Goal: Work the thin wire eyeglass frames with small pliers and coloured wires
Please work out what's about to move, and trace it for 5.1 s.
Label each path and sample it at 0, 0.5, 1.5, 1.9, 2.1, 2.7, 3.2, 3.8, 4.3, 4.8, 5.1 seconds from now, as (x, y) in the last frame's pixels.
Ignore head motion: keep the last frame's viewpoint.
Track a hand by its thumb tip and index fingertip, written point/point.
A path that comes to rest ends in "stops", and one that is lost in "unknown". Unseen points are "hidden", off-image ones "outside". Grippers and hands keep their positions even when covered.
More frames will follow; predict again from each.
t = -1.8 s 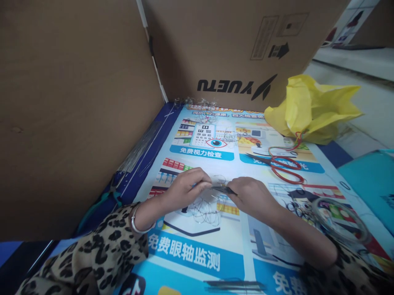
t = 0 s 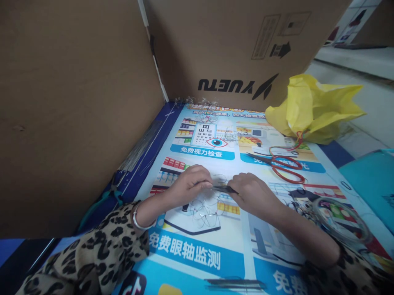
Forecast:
small needle-nose pliers: (227, 189) (226, 195) (232, 187) (231, 189) (227, 189) (234, 178) (230, 174) (229, 175) (223, 176) (228, 176) (229, 174)
thin silver wire frame: (203, 208) (201, 214) (205, 208) (205, 207) (201, 208) (193, 173) (195, 174) (200, 177) (200, 176) (194, 179) (195, 174)
left hand: (213, 184)/(212, 189) (215, 193)/(215, 198) (211, 183)/(213, 188) (209, 183)/(213, 186) (211, 185)/(214, 188) (183, 149)/(186, 152) (186, 155)/(189, 156) (190, 159)/(192, 162) (184, 153)/(188, 153) (187, 162)/(192, 164) (220, 200)/(219, 194)
right hand: (231, 190)/(233, 193) (230, 193)/(230, 196) (233, 187)/(228, 188) (233, 188)/(229, 189) (232, 189)/(231, 191) (233, 179)/(234, 181) (231, 178)/(235, 181) (229, 178)/(232, 180) (229, 180)/(230, 182) stops

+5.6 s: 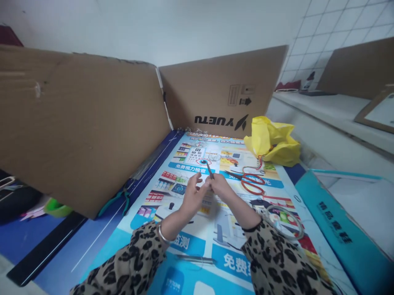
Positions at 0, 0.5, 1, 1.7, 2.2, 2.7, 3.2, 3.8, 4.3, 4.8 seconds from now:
small needle-nose pliers: (211, 175) (208, 178) (205, 182) (203, 185) (201, 188) (203, 186) (203, 189) (199, 202) (198, 201) (195, 205)
left hand: (206, 183)/(201, 173) (200, 183)/(204, 177) (199, 195)/(205, 181) (190, 193)/(198, 186) (190, 192)/(199, 189) (191, 191)/(197, 187) (192, 193)/(194, 187) (195, 207)/(194, 200) (194, 209)/(194, 199) (194, 200)/(194, 198)
right hand: (202, 180)/(203, 177) (201, 183)/(201, 185) (196, 185)/(198, 188) (192, 189)/(194, 190) (191, 191)/(194, 193) (194, 190)/(196, 193) (191, 192)/(195, 191) (190, 205)/(187, 204) (190, 202)/(186, 206) (188, 207)/(188, 204)

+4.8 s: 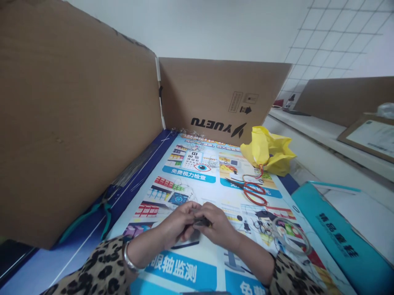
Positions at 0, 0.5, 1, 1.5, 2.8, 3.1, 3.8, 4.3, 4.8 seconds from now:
small needle-nose pliers: (203, 221) (206, 222) (215, 209) (212, 207) (201, 224) (202, 223) (209, 218) (213, 219) (210, 216)
short piece of thin wire: hidden hidden (201, 209) (199, 207) (190, 218) (193, 216) (196, 218) (199, 219) (197, 215)
left hand: (203, 216)/(201, 213) (200, 221)/(202, 217) (203, 208)/(200, 212) (199, 207)/(204, 206) (199, 213)/(197, 216) (201, 215)/(199, 221) (201, 224)/(196, 233) (197, 222)/(192, 233) (197, 213)/(195, 223)
right hand: (196, 224)/(194, 220) (201, 221)/(198, 221) (203, 206)/(204, 213) (199, 211)/(201, 220) (199, 226)/(200, 224) (199, 226)/(198, 225) (198, 218)/(200, 224) (201, 216)/(205, 226) (198, 220)/(203, 229)

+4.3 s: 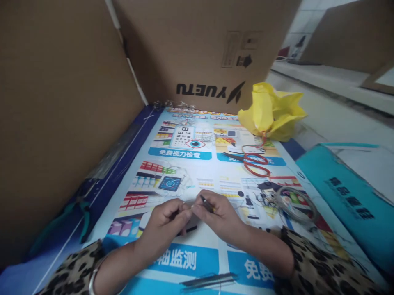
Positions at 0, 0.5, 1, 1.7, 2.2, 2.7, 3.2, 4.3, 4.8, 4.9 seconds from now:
small needle-nose pliers: (207, 205) (205, 201) (205, 201) (200, 197) (201, 197) (199, 199) (199, 199) (201, 173) (203, 182) (205, 184)
short piece of thin wire: (191, 207) (188, 203) (191, 207) (184, 199) (184, 195) (184, 199) (183, 197) (186, 169) (186, 177) (187, 180)
left hand: (190, 210)/(185, 223) (188, 200)/(187, 211) (190, 209)/(185, 223) (179, 196)/(178, 208) (181, 199)/(180, 208) (184, 202)/(186, 216) (182, 199)/(184, 210) (178, 171)/(180, 177) (173, 177)/(179, 176) (175, 179)/(180, 179)
right hand: (192, 205)/(200, 214) (190, 209)/(197, 216) (191, 208)/(202, 215) (192, 205)/(203, 216) (196, 202)/(208, 205) (196, 203)/(207, 202) (197, 203)/(205, 201) (199, 176)/(209, 176) (199, 185)/(212, 190) (200, 188)/(215, 193)

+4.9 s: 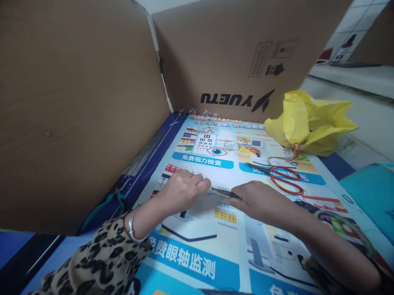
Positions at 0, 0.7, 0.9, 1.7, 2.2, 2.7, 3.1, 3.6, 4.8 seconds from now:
small needle-nose pliers: (229, 193) (230, 187) (228, 188) (227, 189) (227, 189) (231, 187) (233, 185) (224, 194) (226, 192)
short piece of thin wire: (211, 187) (211, 179) (210, 180) (210, 182) (211, 185) (213, 182) (206, 179) (207, 181) (211, 188)
left hand: (200, 185)/(204, 185) (202, 182)/(206, 183) (202, 184)/(205, 186) (203, 188)/(207, 185) (203, 189)/(206, 189) (207, 186)/(212, 181) (200, 180)/(202, 182) (202, 183)/(203, 185) (199, 188)/(205, 192)
right hand: (224, 197)/(239, 205) (224, 190)/(235, 197) (224, 191)/(234, 197) (224, 193)/(233, 197) (225, 193)/(235, 197) (227, 190)/(238, 196) (224, 188)/(236, 198) (216, 196)/(229, 208) (236, 193)/(237, 197)

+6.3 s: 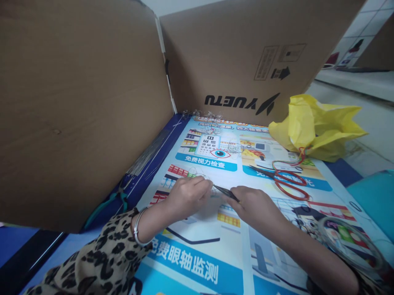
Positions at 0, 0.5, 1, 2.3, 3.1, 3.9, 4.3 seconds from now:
left hand: (206, 186)/(206, 193) (207, 186)/(207, 191) (206, 186)/(208, 190) (203, 186)/(209, 186) (207, 188)/(210, 188) (207, 189)/(210, 187) (204, 190)/(210, 190)
right hand: (226, 196)/(234, 202) (225, 196)/(234, 203) (225, 196)/(232, 203) (224, 196)/(234, 205) (223, 196)/(232, 207) (223, 197)/(231, 208) (224, 201)/(235, 212)

